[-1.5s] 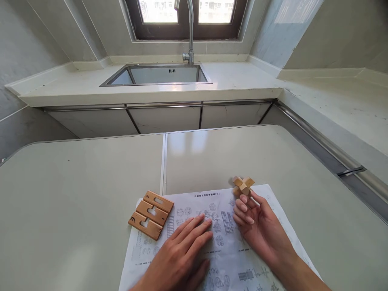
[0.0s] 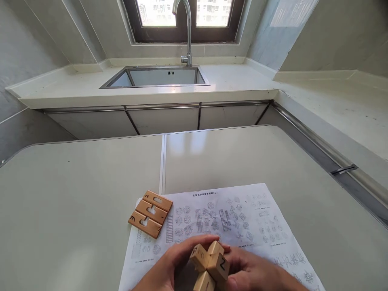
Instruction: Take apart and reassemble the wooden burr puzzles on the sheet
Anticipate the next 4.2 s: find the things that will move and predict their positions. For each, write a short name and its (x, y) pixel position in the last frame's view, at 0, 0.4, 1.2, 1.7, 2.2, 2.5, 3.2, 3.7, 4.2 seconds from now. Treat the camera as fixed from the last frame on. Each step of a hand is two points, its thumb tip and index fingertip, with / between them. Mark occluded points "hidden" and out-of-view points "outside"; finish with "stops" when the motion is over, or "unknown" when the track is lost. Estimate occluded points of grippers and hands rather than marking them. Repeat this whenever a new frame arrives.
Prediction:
pale notched wooden block marked 1: (206, 279) (204, 271) (204, 262) (202, 259) (199, 254) (199, 253) (204, 259) (198, 243) (213, 277)
pale notched wooden block marked 2: (218, 266) (213, 258) (208, 246) (210, 245) (214, 238) (212, 232) (209, 234) stops
pale notched wooden block marked 3: (201, 258) (197, 251) (196, 239) (195, 236) (195, 233) (194, 232) (202, 238) (214, 218) (210, 216)
left hand: outside/(219, 242) outside/(208, 236) (215, 290)/(201, 233) (212, 287)/(199, 231) (210, 274)/(198, 228) (210, 271)/(198, 227) (217, 290)/(203, 228) (207, 264)/(194, 222) outside/(218, 261)
right hand: outside (210, 271)/(214, 289) (207, 246)/(203, 254) (209, 265)/(199, 247) (211, 243)/(203, 234) (214, 232)/(204, 228) (213, 246)/(206, 241) (220, 230)/(213, 226) (221, 221)/(214, 217)

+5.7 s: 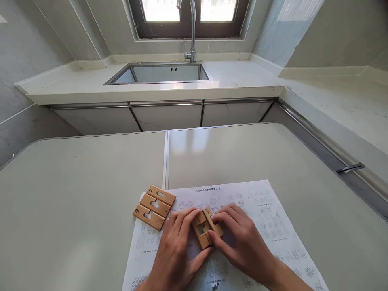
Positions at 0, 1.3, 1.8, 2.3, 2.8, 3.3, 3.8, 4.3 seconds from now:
pale notched wooden block marked 1: (201, 233) (122, 256) (127, 251) stops
pale notched wooden block marked 2: (207, 230) (131, 248) (136, 243) stops
pale notched wooden block marked 3: (213, 222) (139, 235) (144, 231) stops
left hand: (203, 239)/(202, 212) (147, 247)/(125, 226) (149, 240)/(129, 220) (115, 187)/(118, 204) (122, 193)/(118, 208) (126, 197)/(122, 209) (126, 197)/(123, 209) (126, 197)/(125, 208)
right hand: (213, 228)/(215, 229) (216, 230)/(218, 241) (216, 229)/(218, 241) (215, 230)/(217, 241) (215, 228)/(215, 239) stops

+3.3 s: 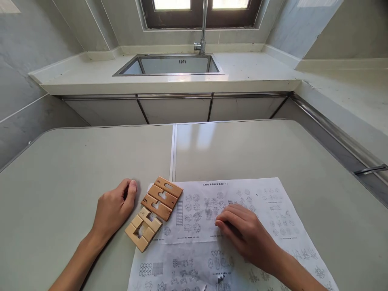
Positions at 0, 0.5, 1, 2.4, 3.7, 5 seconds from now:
left hand: (134, 186)/(129, 198) (133, 186)/(130, 198) (134, 186)/(132, 197) (134, 187)/(132, 197) (135, 186)/(133, 197) (154, 199)/(168, 189)

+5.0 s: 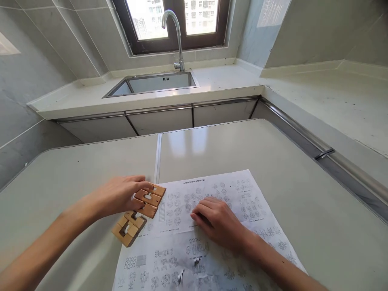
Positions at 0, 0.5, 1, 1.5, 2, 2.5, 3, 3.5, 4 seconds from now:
brown slotted wooden slat marked 2: (157, 190) (171, 189) (190, 197) (189, 201) (189, 206) (185, 202) (182, 200) (186, 205) (185, 205)
brown notched wooden slat marked 1: (150, 198) (168, 199) (192, 210) (191, 211) (188, 211) stops
brown notched wooden slat marked 3: (146, 210) (168, 211) (195, 222) (196, 226) (199, 230) (200, 227) (203, 231) (205, 219) (202, 213)
left hand: (139, 201)/(153, 193) (164, 206)/(164, 198) (191, 216)/(188, 209) (180, 208)/(181, 198) (180, 209)/(180, 209) (174, 205)/(175, 210) (172, 202)/(173, 208) (177, 208)/(181, 213) (178, 211)/(181, 212)
right hand: (195, 214)/(196, 224) (195, 212)/(197, 220) (202, 201)/(203, 211) (197, 226)/(198, 216) (197, 236)/(197, 223) (199, 232)/(200, 217) (197, 235)/(203, 223) (194, 221)/(207, 216) (193, 209)/(206, 210)

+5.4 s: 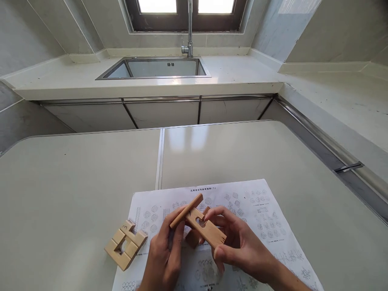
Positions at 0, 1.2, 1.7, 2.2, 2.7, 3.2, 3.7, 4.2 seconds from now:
brown slotted wooden slat marked 2: (187, 211) (213, 233) stops
left hand: (181, 224)/(187, 208) (201, 258)/(212, 238) (199, 258)/(209, 240) (199, 255)/(213, 241) (195, 246)/(211, 230) (193, 245)/(208, 230) (189, 243)/(206, 229) (186, 242)/(205, 231)
right hand: (214, 257)/(206, 224) (201, 260)/(219, 272) (201, 257)/(213, 265) (201, 256)/(219, 272) (198, 251)/(219, 267) (198, 254)/(217, 268) (195, 256)/(216, 274) (193, 255)/(219, 277)

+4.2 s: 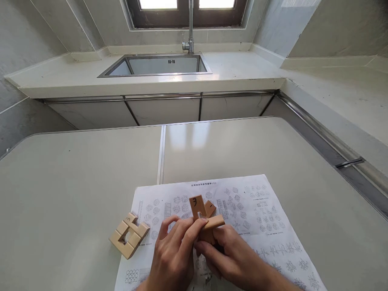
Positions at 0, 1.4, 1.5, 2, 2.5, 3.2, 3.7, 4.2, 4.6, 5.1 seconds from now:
brown slotted wooden slat marked 2: (212, 223) (186, 209) (189, 211) (192, 215) (193, 214) (191, 219) (192, 222) (203, 226) (204, 228) (208, 240)
brown notched wooden slat marked 1: (210, 209) (207, 221) (207, 220) (224, 209) (227, 214) (212, 212) (209, 218) (200, 227) (199, 229) (191, 245)
brown notched wooden slat marked 3: (202, 217) (184, 217) (186, 218) (192, 218) (193, 218) (196, 221) (197, 223) (196, 224) (196, 225) (200, 231)
left hand: (186, 233)/(204, 222) (181, 224)/(189, 210) (185, 228)/(189, 210) (196, 232)/(191, 212) (199, 231)/(193, 212) (202, 236)/(195, 215) (201, 242)/(198, 220) (191, 229)/(198, 233) (191, 230)/(197, 234) (205, 265)/(193, 203)
right hand: (193, 244)/(217, 264) (206, 225)/(201, 215) (207, 222)/(201, 217) (221, 199)/(222, 206) (230, 195)/(224, 194) (223, 209)/(223, 212) (216, 213)/(213, 215) (208, 221)/(207, 223) (207, 222)/(206, 224) (205, 227)/(207, 226)

